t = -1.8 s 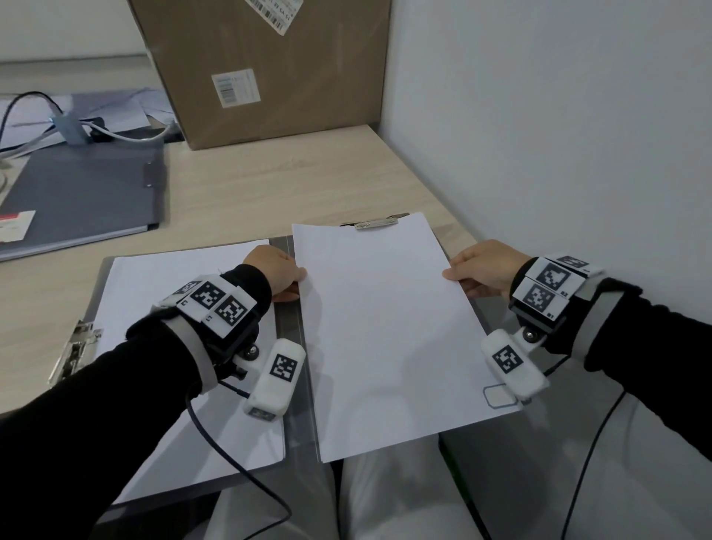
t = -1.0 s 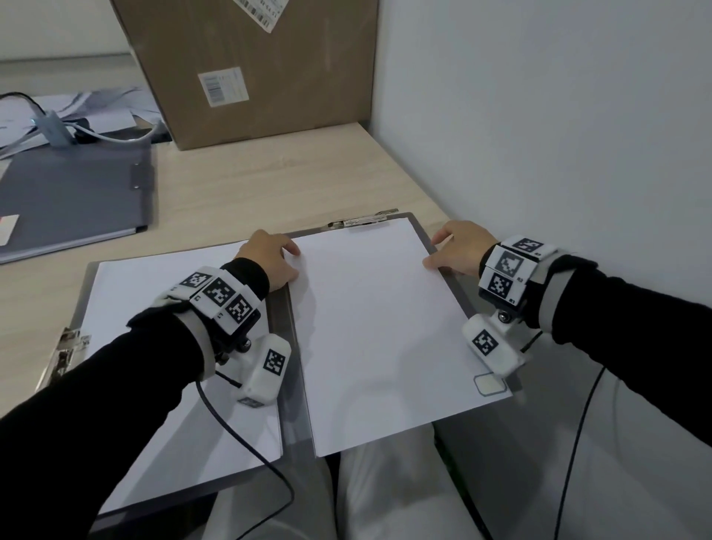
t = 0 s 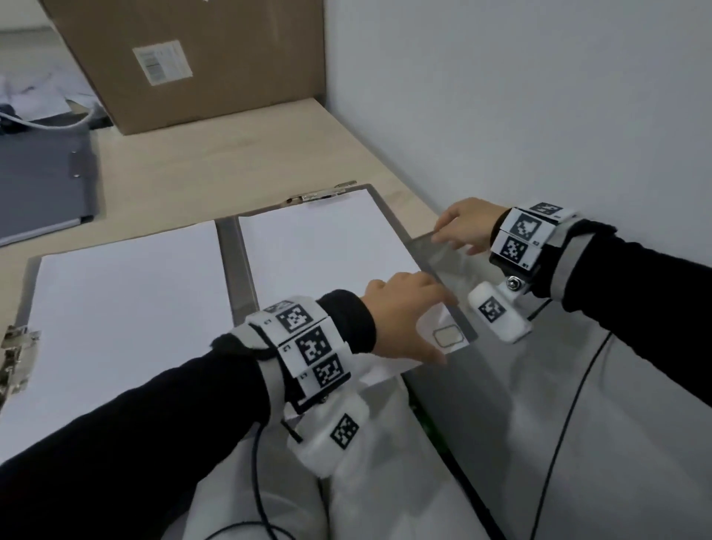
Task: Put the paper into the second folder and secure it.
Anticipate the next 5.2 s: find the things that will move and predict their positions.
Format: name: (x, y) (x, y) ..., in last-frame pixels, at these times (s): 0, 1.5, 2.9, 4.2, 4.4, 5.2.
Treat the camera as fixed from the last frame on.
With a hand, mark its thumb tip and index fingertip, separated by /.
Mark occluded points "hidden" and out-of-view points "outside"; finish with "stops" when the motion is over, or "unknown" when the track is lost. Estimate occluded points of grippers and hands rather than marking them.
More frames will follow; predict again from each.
white sheet of paper: (334, 273) (340, 291) (341, 290) (346, 291) (348, 292) (334, 289)
gray clip folder: (243, 303) (247, 318) (245, 312) stops
left hand: (452, 359)/(460, 299) (258, 257)/(254, 226) (260, 254)/(256, 226) (279, 198)/(264, 211) (278, 201)/(258, 211) (172, 230)/(179, 231)
right hand: (433, 239)/(435, 236) (335, 189)/(345, 198) (289, 227)/(277, 168) (301, 237)/(324, 176) (302, 238)/(324, 176) (307, 213)/(314, 194)

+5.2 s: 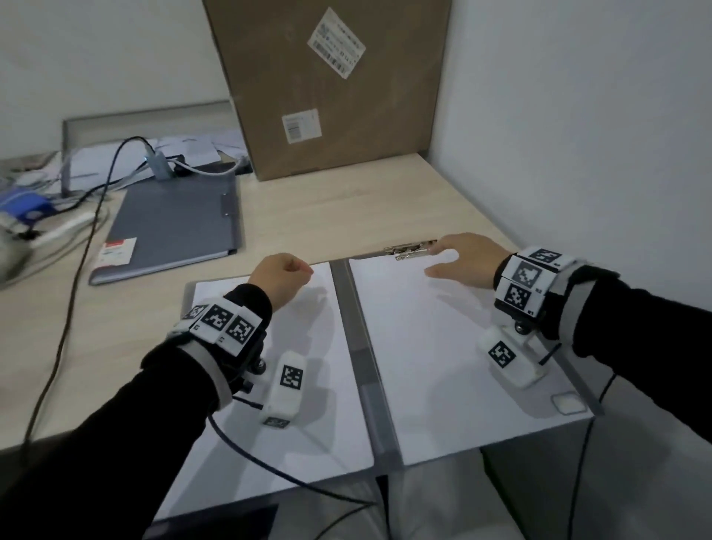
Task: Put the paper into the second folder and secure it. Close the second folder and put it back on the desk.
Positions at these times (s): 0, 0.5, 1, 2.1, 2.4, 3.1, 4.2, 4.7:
white sheet of paper: (447, 347) (447, 347) (472, 321) (456, 297) (453, 298) hidden hidden hidden
gray clip folder: (360, 354) (363, 354) (386, 333) (382, 333) (401, 303) (449, 293) (224, 213) (179, 221)
left hand: (308, 272)/(312, 274) (364, 375)/(351, 333) (376, 341)/(368, 308) (260, 246)/(282, 218) (428, 192)/(387, 177) (404, 322)/(374, 309) (170, 264)/(169, 259) (120, 256)/(115, 266)
right hand: (426, 268)/(430, 250) (537, 369)/(565, 335) (568, 339)/(565, 337) (549, 300)/(547, 294) (542, 298)/(523, 286) (519, 312)/(513, 297) (290, 236)/(286, 220) (225, 235)/(232, 236)

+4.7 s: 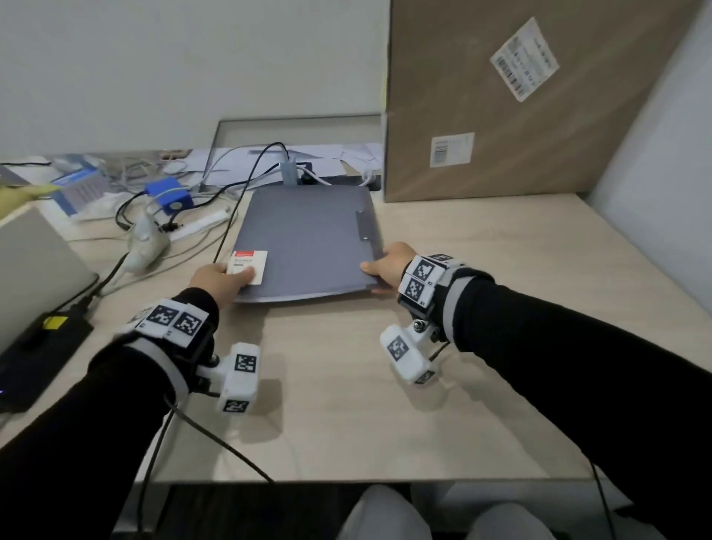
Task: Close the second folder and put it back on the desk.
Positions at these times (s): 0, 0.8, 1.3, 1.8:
left hand: (252, 271)/(243, 277) (244, 270)/(230, 272) (244, 268)/(235, 273) (251, 265)/(236, 271)

